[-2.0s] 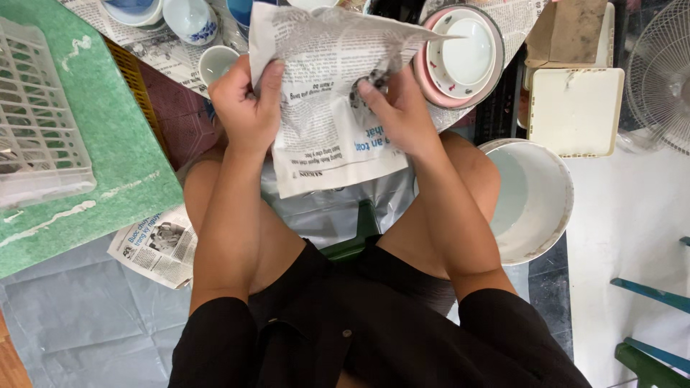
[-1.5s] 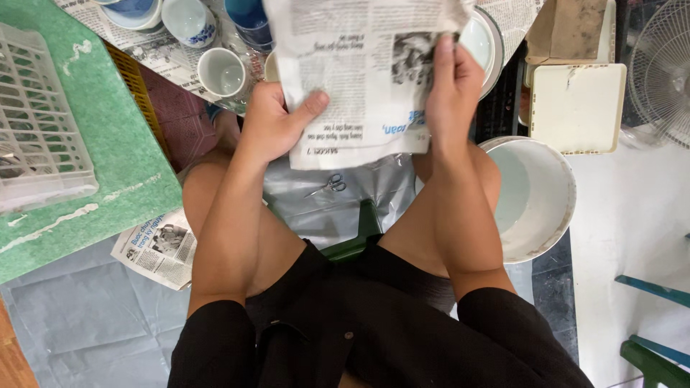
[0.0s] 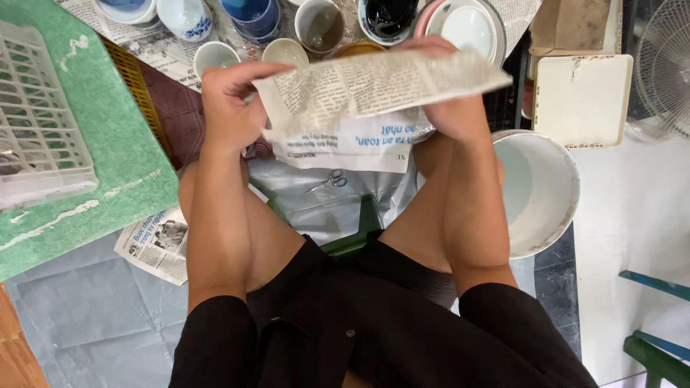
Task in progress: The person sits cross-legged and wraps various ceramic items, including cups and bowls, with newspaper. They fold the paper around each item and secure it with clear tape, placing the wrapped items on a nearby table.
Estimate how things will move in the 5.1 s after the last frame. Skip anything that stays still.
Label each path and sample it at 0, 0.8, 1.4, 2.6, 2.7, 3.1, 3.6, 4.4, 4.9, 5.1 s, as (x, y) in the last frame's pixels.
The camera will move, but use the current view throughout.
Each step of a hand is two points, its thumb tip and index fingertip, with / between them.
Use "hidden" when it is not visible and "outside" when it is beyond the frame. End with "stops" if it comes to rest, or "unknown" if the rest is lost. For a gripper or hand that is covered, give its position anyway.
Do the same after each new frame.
printed newspaper sheet: (361, 102) (356, 113) (343, 96) (329, 87) (326, 88) (342, 152) (362, 110) (344, 127) (329, 80) (327, 76)
left hand: (282, 84)/(286, 69) (259, 103)/(286, 101) (246, 65)/(267, 58) (259, 57)/(258, 57) (257, 54)/(249, 52) (349, 129)/(344, 112) (331, 102)/(312, 96) (340, 110)/(319, 111) (281, 61)/(271, 82) (284, 60)/(282, 65)
right hand: (407, 69)/(405, 52) (433, 37)/(432, 35) (402, 54)/(447, 15) (396, 63)/(405, 50) (393, 65)/(400, 53) (362, 125)/(358, 114) (421, 45)/(415, 44) (369, 74)/(375, 68) (441, 36)/(445, 10) (344, 82)/(348, 58)

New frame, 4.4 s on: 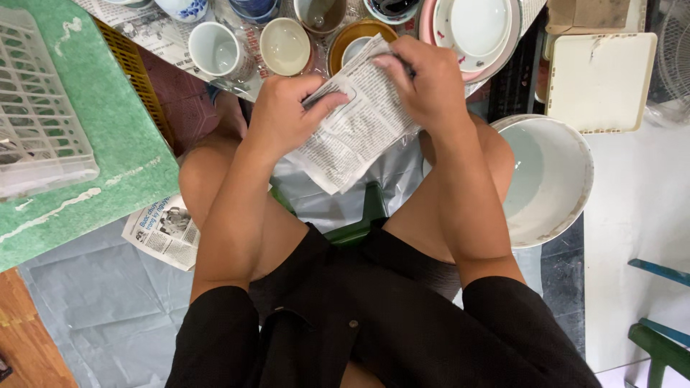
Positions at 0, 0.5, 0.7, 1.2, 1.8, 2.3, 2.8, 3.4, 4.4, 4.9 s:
printed newspaper sheet: (350, 116) (335, 66) (333, 62) (343, 78) (343, 89) (349, 92) (373, 69) (345, 66) (344, 98) (335, 106)
left hand: (346, 98)/(324, 99) (283, 45)/(273, 68) (287, 44)/(285, 49) (309, 78)/(308, 65) (279, 79)/(299, 81) (326, 68)/(320, 63) (293, 56)/(293, 60) (322, 75)/(322, 69) (295, 80)/(315, 74) (306, 89)/(309, 82)
right hand: (377, 60)/(384, 53) (457, 17)/outside (351, 68)/(355, 42) (367, 76)/(367, 60) (368, 66)/(366, 47) (367, 71)/(361, 54) (437, 8)/(428, 12) (375, 60)/(376, 41) (354, 78)/(349, 60) (362, 65)/(359, 62)

